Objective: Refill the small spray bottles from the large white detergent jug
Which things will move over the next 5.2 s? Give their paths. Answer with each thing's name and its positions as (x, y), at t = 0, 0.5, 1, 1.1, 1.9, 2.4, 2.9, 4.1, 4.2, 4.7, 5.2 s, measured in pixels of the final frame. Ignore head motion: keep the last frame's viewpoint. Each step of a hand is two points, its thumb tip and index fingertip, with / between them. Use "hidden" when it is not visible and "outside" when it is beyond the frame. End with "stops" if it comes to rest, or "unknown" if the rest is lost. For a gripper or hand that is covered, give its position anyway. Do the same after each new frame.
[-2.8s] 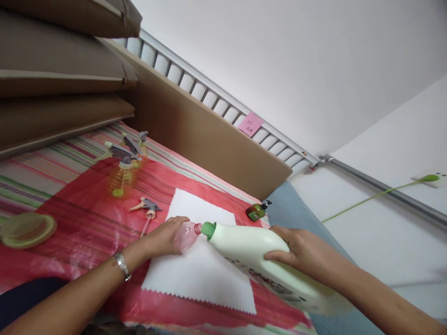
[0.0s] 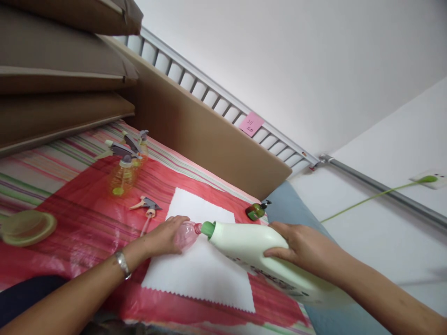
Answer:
large white detergent jug: hidden hidden (269, 259) (269, 259) (261, 246) (235, 193) (228, 194) stops
pink spray bottle: (186, 234) (186, 235) (186, 235) (185, 234) (183, 233) (182, 231) (165, 196) (155, 185) (155, 185) (188, 238) (186, 238)
grey and pink spray head: (148, 205) (148, 205) (148, 205) (148, 205) (148, 205) (148, 205) hidden (161, 211) (189, 206) (281, 219) (246, 217)
left hand: (180, 250)/(190, 221) (180, 249)/(189, 221) (180, 249)/(190, 221) (181, 250)/(190, 221) (179, 244)/(187, 217) (175, 243)/(184, 215) (168, 207)/(164, 182) (159, 194)/(152, 168) (160, 196)/(153, 169) (186, 252)/(193, 222) (182, 253)/(189, 222)

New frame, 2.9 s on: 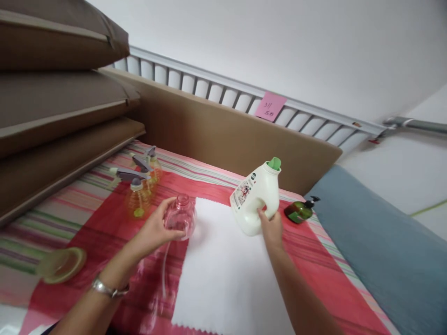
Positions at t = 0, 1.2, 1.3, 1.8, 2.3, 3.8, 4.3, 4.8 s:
pink spray bottle: (180, 217) (165, 207) (166, 207) (213, 265) (212, 262) hidden hidden (208, 263)
grey and pink spray head: hidden (182, 229) (211, 221) (357, 254) (288, 244) (220, 237) stops
left hand: (184, 230)/(177, 199) (171, 218)/(160, 188) (172, 220)/(161, 189) (214, 285)/(217, 244) (211, 284)/(214, 242) unknown
right hand: (259, 208)/(265, 210) (178, 228)/(184, 221) (207, 224)/(211, 220) (349, 255)/(355, 234) (281, 248)/(278, 235) (222, 242)/(223, 247) (217, 243)/(219, 248) (217, 245)/(220, 250)

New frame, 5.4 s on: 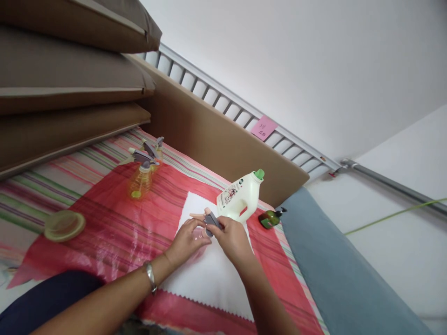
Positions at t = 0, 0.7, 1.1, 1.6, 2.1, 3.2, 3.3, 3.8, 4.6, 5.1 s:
pink spray bottle: (198, 242) (198, 246) (197, 248) (191, 249) (189, 250) (199, 240) (205, 241) (290, 244) (283, 230) (283, 232)
grey and pink spray head: (211, 221) (211, 221) (209, 222) (210, 221) (208, 221) (216, 218) (229, 219) (304, 229) (296, 221) (296, 224)
left hand: (210, 239)/(208, 228) (211, 234)/(211, 224) (214, 240)/(216, 231) (211, 237)/(214, 232) (212, 244)/(215, 238) (207, 244)/(209, 222) (206, 240)/(207, 221) (201, 233)/(202, 222) (192, 231)/(192, 220) (195, 230)/(195, 221)
right hand: (210, 225)/(212, 231) (210, 225)/(211, 227) (209, 226)/(210, 230) (209, 224)/(210, 228) (208, 225)/(209, 229) (216, 224)/(215, 225) (229, 224)/(227, 226) (299, 228)/(302, 231) (294, 224)/(295, 222) (293, 223)/(295, 222)

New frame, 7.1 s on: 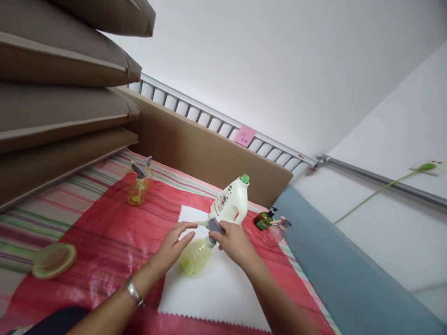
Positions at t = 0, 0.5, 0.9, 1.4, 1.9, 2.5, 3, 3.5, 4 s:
grey and pale green spray head: (214, 229) (200, 233) (203, 233) stops
left hand: (194, 233)/(198, 230) (204, 248)/(201, 243) (204, 247)/(206, 242) (206, 250)/(202, 236) (206, 250)/(208, 243) (208, 255)/(201, 237) (205, 248)/(205, 242) (205, 252)/(202, 238) (206, 252)/(206, 246)
right hand: (212, 232)/(216, 237) (199, 236)/(204, 242) (202, 239)/(207, 245) stops

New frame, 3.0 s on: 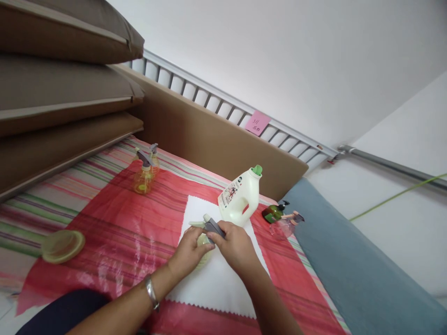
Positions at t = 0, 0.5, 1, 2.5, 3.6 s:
yellow spray bottle: (203, 253) (203, 246) (202, 254) (203, 246) (213, 252)
grey and pale green spray head: (212, 226) (209, 227) (210, 226) (213, 228) (315, 236)
left hand: (213, 241)/(213, 235) (213, 245)/(210, 230) (214, 245)/(214, 239) (215, 246)/(214, 238) (210, 272)/(209, 238)
right hand: (212, 232)/(217, 238) (209, 233)/(214, 238) (209, 233)/(215, 239) (212, 234)/(216, 240) (311, 238)/(305, 238)

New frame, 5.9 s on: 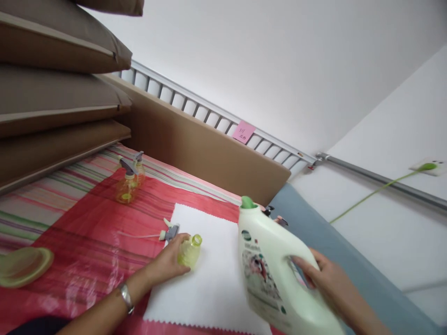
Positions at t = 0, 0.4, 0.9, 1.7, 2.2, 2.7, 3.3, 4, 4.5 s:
large white detergent jug: (281, 274) (276, 296) (272, 285) (272, 273) (271, 272) stops
left hand: (186, 267)/(191, 238) (185, 271)/(193, 241) (184, 274)/(193, 242) (188, 278)/(195, 243) stops
right hand: (292, 260)/(293, 262) (282, 283)/(282, 279) (276, 277)/(282, 271) (278, 271)/(286, 262) unknown

